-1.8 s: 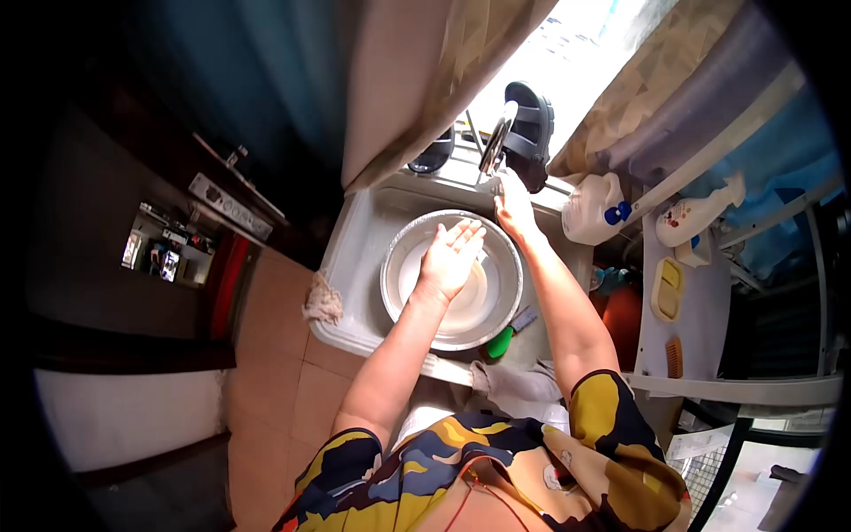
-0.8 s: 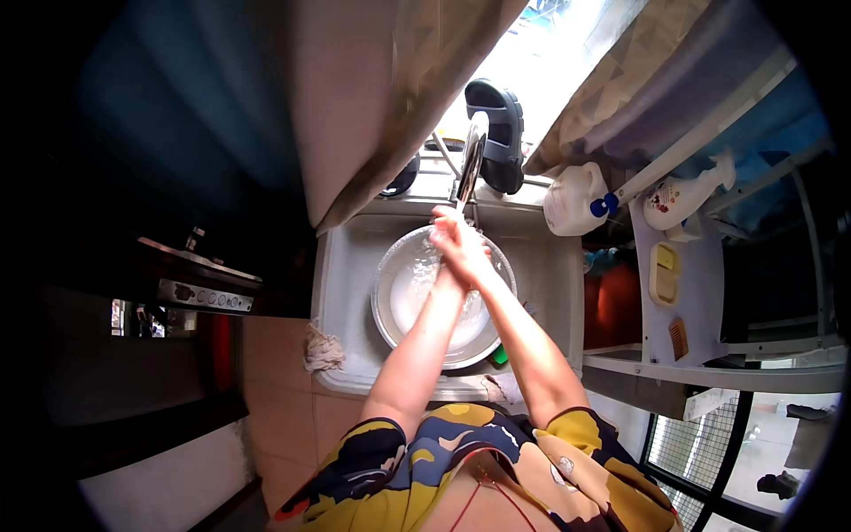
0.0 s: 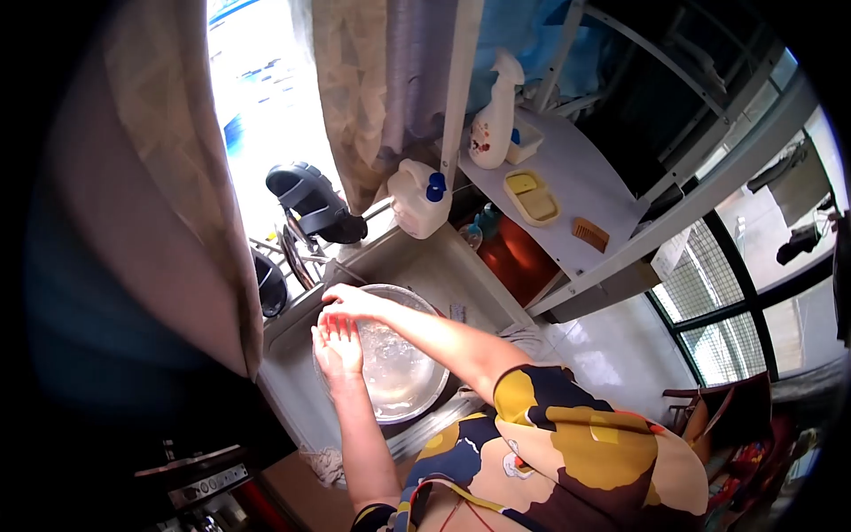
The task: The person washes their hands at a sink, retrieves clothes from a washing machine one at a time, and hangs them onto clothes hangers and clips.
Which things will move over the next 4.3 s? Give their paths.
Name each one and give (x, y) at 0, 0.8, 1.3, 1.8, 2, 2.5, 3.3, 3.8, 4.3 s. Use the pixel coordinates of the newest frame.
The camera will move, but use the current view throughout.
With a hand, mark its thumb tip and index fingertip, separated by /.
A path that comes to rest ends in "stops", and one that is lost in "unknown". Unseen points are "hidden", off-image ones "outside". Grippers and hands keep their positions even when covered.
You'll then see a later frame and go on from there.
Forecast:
black washing machine lid: hidden (641, 192) (641, 192) (641, 192) (641, 192) (641, 192) (631, 107) (590, 94) (595, 95)
left hand: (312, 327)/(323, 312) (485, 415)/(473, 383) (449, 407)/(441, 383) (619, 331)/(618, 307) (642, 288)/(634, 271) (641, 253)/(639, 254) (668, 107)/(654, 107) (635, 43)/(618, 37) (648, 89)/(636, 77)
right hand: (327, 312)/(323, 297) (455, 387)/(403, 387) (639, 380)/(642, 368) (700, 364)/(701, 357) (721, 328)/(717, 323) (707, 333)/(707, 328) (726, 298)/(724, 294) (726, 310)/(724, 307) (721, 307)/(719, 304)

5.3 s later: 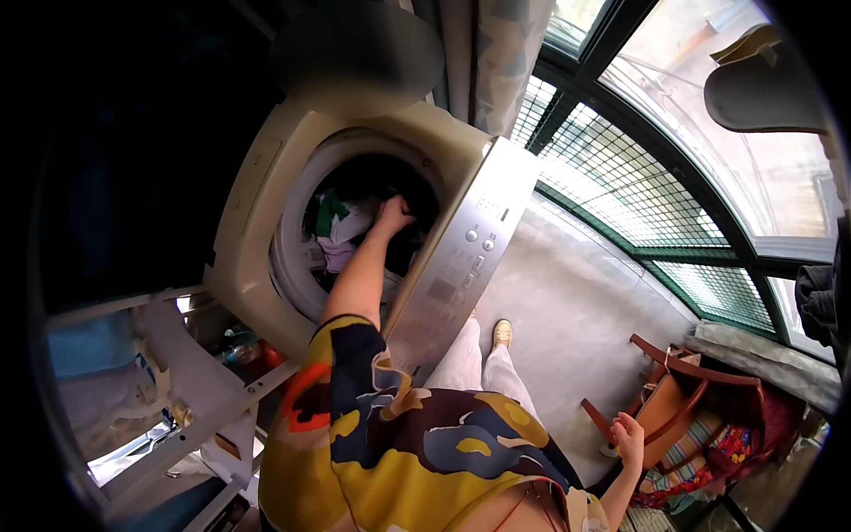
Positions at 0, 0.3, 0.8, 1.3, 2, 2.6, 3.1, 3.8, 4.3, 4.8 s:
black pants: (406, 233) (406, 233) (406, 233) (365, 235) (262, 264) (171, 286) (543, 193) (642, 374) (684, 486) (710, 514)
left hand: (409, 222)/(407, 204) (381, 241)/(384, 228) (352, 291)/(346, 281) (390, 261)/(376, 237) (177, 233)/(185, 215) unknown
right hand: (617, 423)/(619, 413) (621, 404)/(622, 394) (628, 376)/(629, 364) (622, 402)/(623, 391) (617, 369)/(618, 354) (369, 321)/(364, 242) (559, 355)/(593, 240) (665, 387)/(665, 360) outside/(707, 519) unknown

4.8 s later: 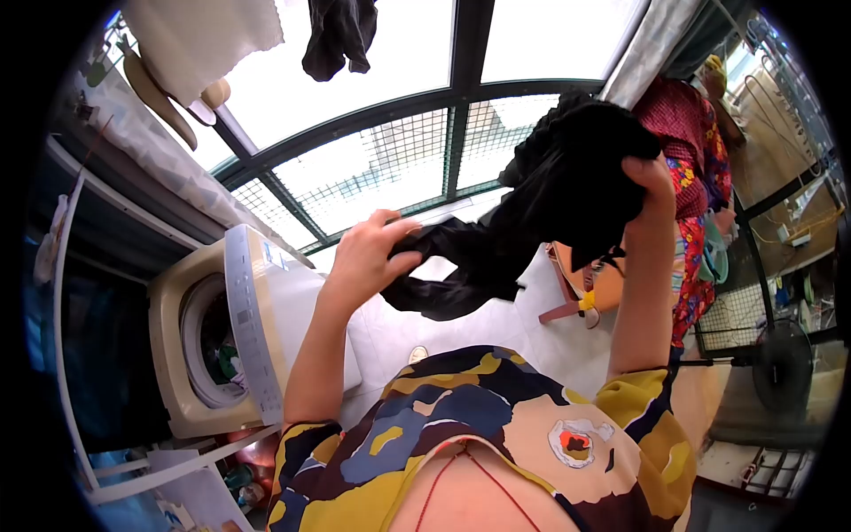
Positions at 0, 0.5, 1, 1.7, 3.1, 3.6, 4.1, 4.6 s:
black pants: (558, 193) (565, 210) (561, 220) (724, 295) (611, 92) (671, 99) (694, 131) (694, 134)
left hand: (416, 263)/(414, 225) (481, 236)/(494, 190) (430, 145)/(444, 133) (595, 318)/(626, 311) (724, 12)/outside unknown
right hand: (628, 164)/(595, 118) (681, 147)/(626, 106) (729, 213)/(722, 193) (790, 286)/(786, 239) unknown

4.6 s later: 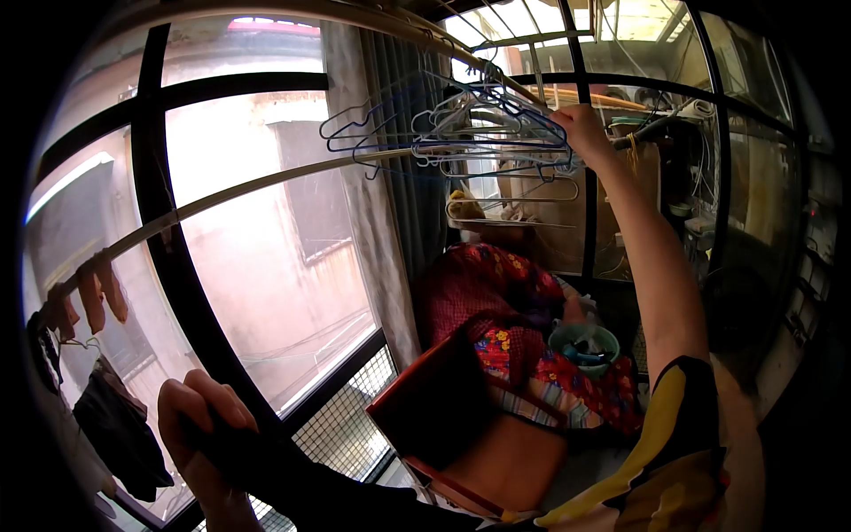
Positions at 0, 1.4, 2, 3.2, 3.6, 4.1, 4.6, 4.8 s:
black pants: (312, 485) (321, 459) (318, 450) (364, 472) (373, 474) (373, 472) (369, 530) (354, 523)
light blue hanger: (499, 120) (471, 372) (416, 397) (371, 385) (390, 406) (399, 414) (388, 488) (385, 497)
left hand: (218, 412)/(204, 418) (247, 412)/(257, 398) (250, 390)/(259, 370) (276, 426)/(278, 418) (292, 409)/(282, 377) (396, 504)/(396, 492) (291, 454)/(291, 461) (277, 449)/(276, 453)
right hand: (551, 117)/(552, 122) (515, 359)/(496, 347) (456, 392)/(437, 384) (357, 396)/(357, 397) (337, 383)/(314, 369) (377, 371)/(344, 360) (355, 466)/(339, 460) (358, 475)/(341, 472)

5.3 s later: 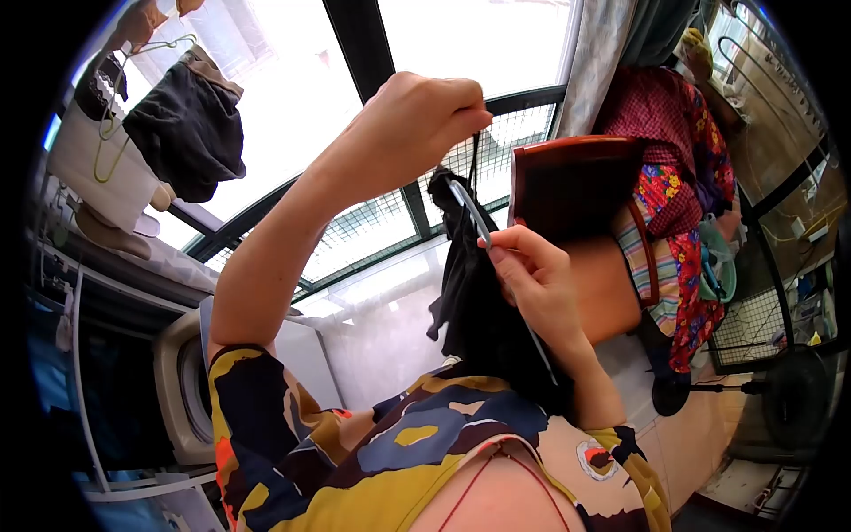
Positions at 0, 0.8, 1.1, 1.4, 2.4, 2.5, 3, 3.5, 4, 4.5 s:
black pants: (485, 306) (518, 324) (511, 311) (501, 308) (505, 317) (508, 315) (520, 306) (525, 303) (546, 310) (551, 295)
light blue hanger: (499, 266) (522, 279) (517, 268) (507, 263) (503, 258) (505, 255) (522, 246) (530, 236) (551, 218) (569, 242)
left hand: (483, 117)/(461, 126) (489, 246)/(483, 249) (445, 294)/(447, 290) (390, 227)/(423, 236) (461, 239)/(472, 197) (464, 235)/(472, 197) (467, 233)/(483, 183) (492, 229)/(486, 182) (502, 229)/(491, 174) (514, 245)/(523, 230)
right hand: (497, 255)/(490, 242) (511, 249)/(495, 212) (506, 248)/(499, 221) (495, 251)/(488, 222) (494, 266)/(485, 238) (496, 265)/(486, 239) (514, 247)/(504, 227) (527, 244)/(513, 222) (542, 220)/(532, 198) (560, 220)/(542, 171)

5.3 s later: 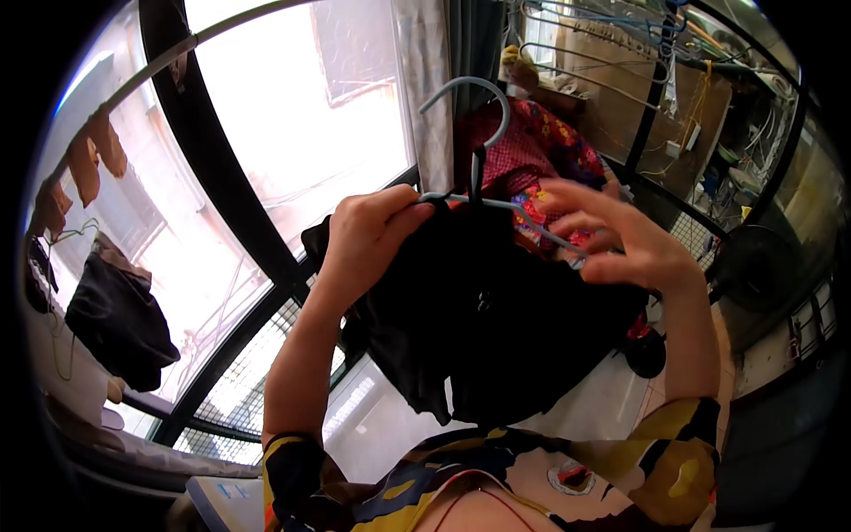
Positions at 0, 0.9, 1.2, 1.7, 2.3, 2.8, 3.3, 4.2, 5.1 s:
black pants: (485, 313) (686, 253) (750, 260) (751, 201) (716, 152) (674, 133) (608, 91) (583, 113) (583, 113)
light blue hanger: (479, 206) (793, 139) (807, 130) (775, 92) (736, 59) (683, 28) outside hidden hidden
bunch of pastel hangers: hidden (644, 10) (644, 10) (644, 10) (644, 10) (644, 10) (644, 10) (642, 17) outside
left hand: (430, 208)/(417, 213) (732, 120)/(731, 99) (709, 176)/(726, 159) (578, 252)/(584, 244) (534, 274)/(538, 268) (565, 258)/(565, 249) (561, 261)/(557, 253) (554, 318)/(547, 312) (477, 423)/(465, 410)

